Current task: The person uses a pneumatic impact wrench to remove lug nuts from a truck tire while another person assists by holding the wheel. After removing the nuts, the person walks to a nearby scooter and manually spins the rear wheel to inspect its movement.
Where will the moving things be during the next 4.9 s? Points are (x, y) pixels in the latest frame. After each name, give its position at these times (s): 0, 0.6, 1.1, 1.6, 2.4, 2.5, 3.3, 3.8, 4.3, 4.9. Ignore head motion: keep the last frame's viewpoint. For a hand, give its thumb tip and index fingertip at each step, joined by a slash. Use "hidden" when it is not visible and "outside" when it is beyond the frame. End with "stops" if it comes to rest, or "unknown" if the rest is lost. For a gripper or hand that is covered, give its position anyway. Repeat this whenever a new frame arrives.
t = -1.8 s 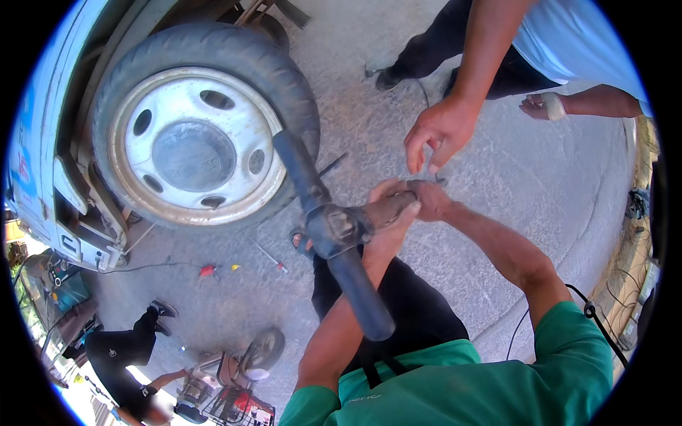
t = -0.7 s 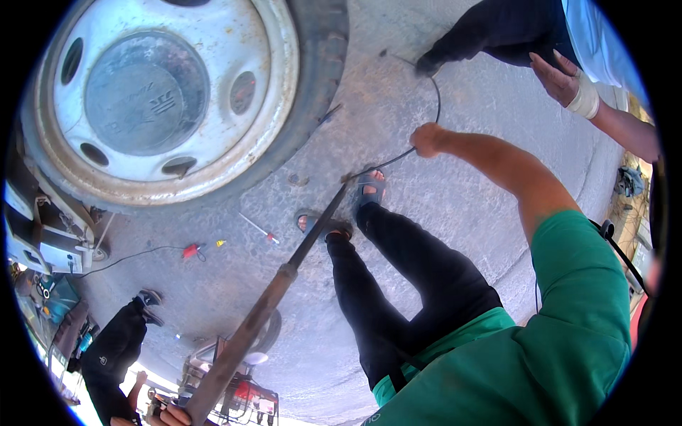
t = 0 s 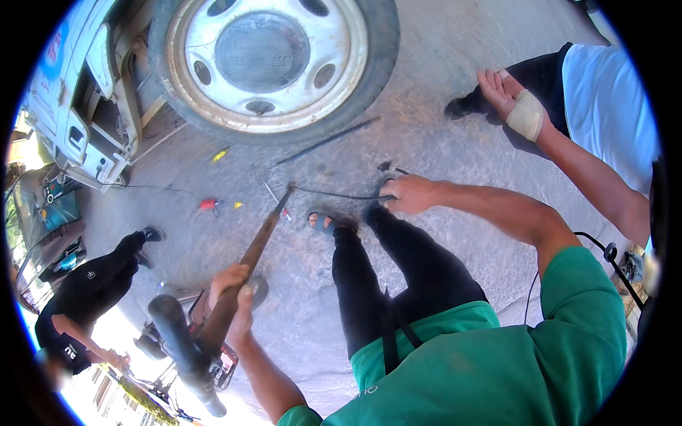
T-handle floor air pump with hose: (237, 282) (275, 230) (249, 226) (245, 213) (271, 207) (271, 207) (298, 221) (283, 214) (257, 205) (257, 201)
left hand: (251, 287)/(241, 278) (282, 237)/(274, 229) (274, 225)/(269, 215) (280, 210)/(275, 201) (294, 209)/(293, 211) (292, 210)/(293, 213) (309, 234)/(323, 217) (355, 222)/(363, 218) (294, 272)/(306, 260) (258, 141)/(263, 120)
right hand: (389, 205)/(390, 199) (405, 225)/(382, 224) (314, 170)/(307, 154) (294, 145)/(294, 157) (347, 120)/(342, 145) (344, 120)/(339, 147) (297, 249)/(293, 243) (283, 254)/(279, 247) (266, 157)/(265, 153) (291, 132)/(284, 141)

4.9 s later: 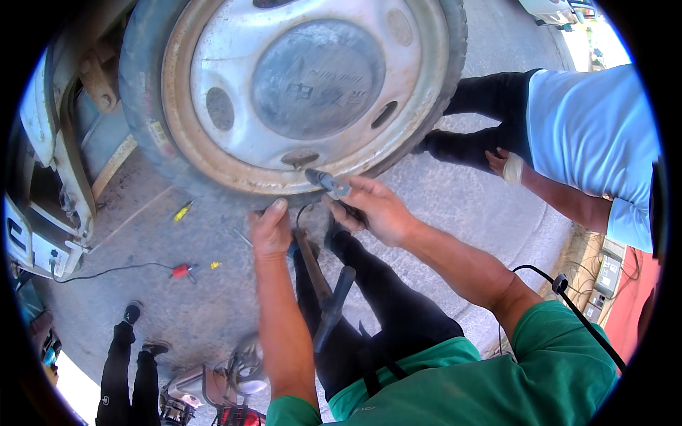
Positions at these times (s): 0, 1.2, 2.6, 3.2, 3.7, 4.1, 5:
T-handle floor air pump with hose: (318, 279) (309, 291) (311, 291) (314, 290) (318, 270) (327, 275) (336, 353)
left hand: (282, 201)/(270, 171) (283, 197)/(274, 166) (285, 197)/(278, 166) (282, 196)/(288, 163) (273, 198)/(292, 170) (300, 215)/(298, 196) (343, 394)/(320, 360)
right hand: (341, 187)/(327, 197) (332, 180)/(321, 181) (335, 154)/(319, 186) (331, 179)/(317, 192) (319, 193)/(308, 189) (333, 209)/(329, 184) (374, 375)/(360, 355)

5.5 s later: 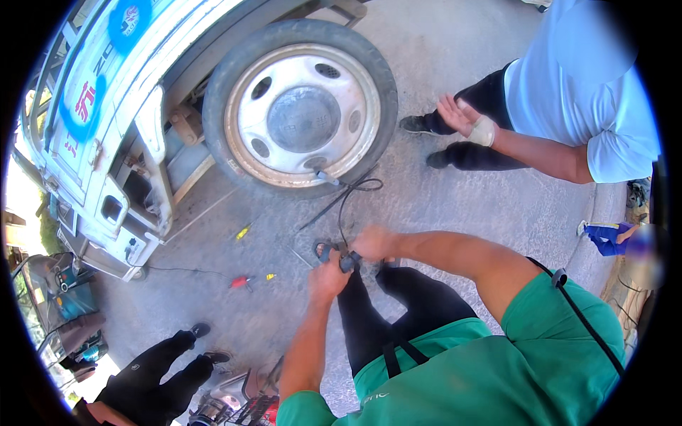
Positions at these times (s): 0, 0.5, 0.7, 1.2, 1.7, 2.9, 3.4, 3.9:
T-handle floor air pump with hose: (348, 263) (324, 325) (357, 272) (323, 292) (347, 258) (340, 283) (338, 263) (358, 268)
left hand: (352, 273)/(339, 259) (339, 352)/(317, 308) (364, 296)/(348, 275) (338, 329)/(315, 287) (356, 276)/(340, 256) (353, 319)/(328, 286) (345, 284)/(329, 263) (360, 278)/(349, 271)
right hand: (368, 260)/(366, 254) (370, 315)/(363, 306) (376, 279)/(375, 272) (367, 298)/(361, 286) (369, 257)/(365, 254) (381, 288)/(373, 272) (368, 264)/(366, 256) (376, 264)/(375, 258)

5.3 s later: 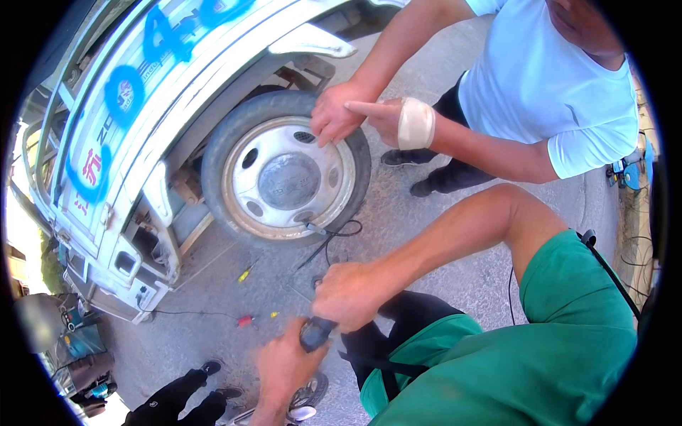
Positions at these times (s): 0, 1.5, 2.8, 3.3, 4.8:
T-handle floor air pump with hose: (319, 322) (317, 318) (338, 301) (334, 314) (307, 334)
left hand: (331, 343)/(310, 320) (325, 337)/(307, 317) (347, 316)/(334, 306) (349, 341)/(330, 321) (319, 352)/(299, 323)
right hand: (351, 318)/(348, 305) (342, 311)/(341, 300) (360, 299)/(357, 294) (370, 319)/(367, 307) (348, 331)/(348, 314)

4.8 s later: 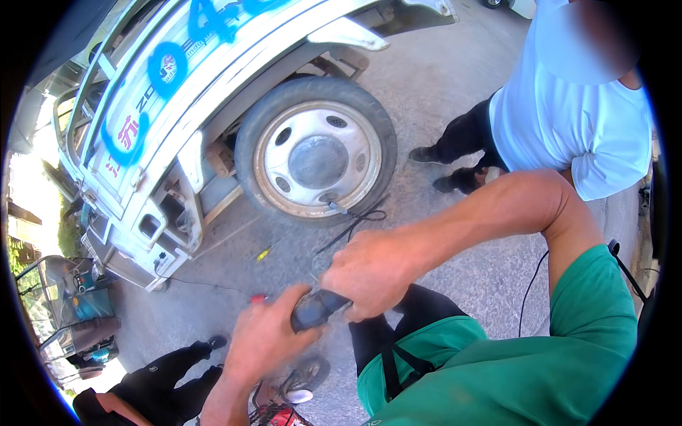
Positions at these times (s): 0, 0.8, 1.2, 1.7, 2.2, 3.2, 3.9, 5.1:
T-handle floor air pump with hose: (319, 305) (320, 295) (373, 284) (320, 300) (356, 283) (350, 279) (358, 279) (335, 293)
left hand: (327, 324)/(312, 294) (328, 318)/(312, 290) (374, 287)/(364, 282) (329, 326)/(315, 292) (357, 293)/(347, 281) (355, 297)/(342, 278) (362, 294)/(351, 285) (342, 313)/(328, 294)
right hand: (358, 305)/(359, 289) (355, 303)/(359, 285) (388, 279)/(390, 274) (358, 310)/(360, 292) (373, 284)/(374, 278) (371, 283)/(370, 275) (374, 280)/(373, 273) (361, 296)/(359, 283)

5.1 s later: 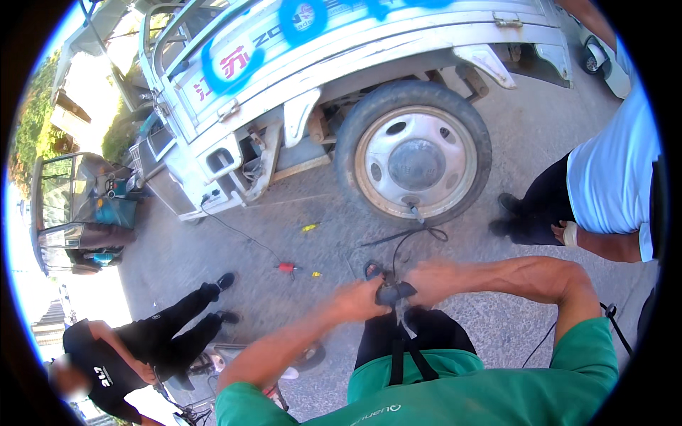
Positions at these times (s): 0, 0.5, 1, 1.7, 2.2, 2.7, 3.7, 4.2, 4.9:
T-handle floor air pump with hose: (392, 290) (395, 294) (403, 302) (389, 287) (405, 296) (388, 281) (396, 298) (406, 286) (397, 281)
left hand: (389, 311)/(382, 287) (393, 312)/(389, 298) (394, 324)/(390, 291) (385, 309)/(380, 285) (399, 306)/(395, 296) (382, 307)/(378, 273) (392, 319)/(387, 291) (403, 298)/(399, 274) (395, 295)/(390, 282)
right hand: (416, 302)/(417, 290) (409, 303)/(412, 296) (427, 316)/(434, 298) (410, 301)/(412, 289) (419, 303)/(420, 297) (413, 300)/(418, 287) (417, 313)/(419, 299) (423, 294)/(426, 287) (413, 294)/(416, 289)

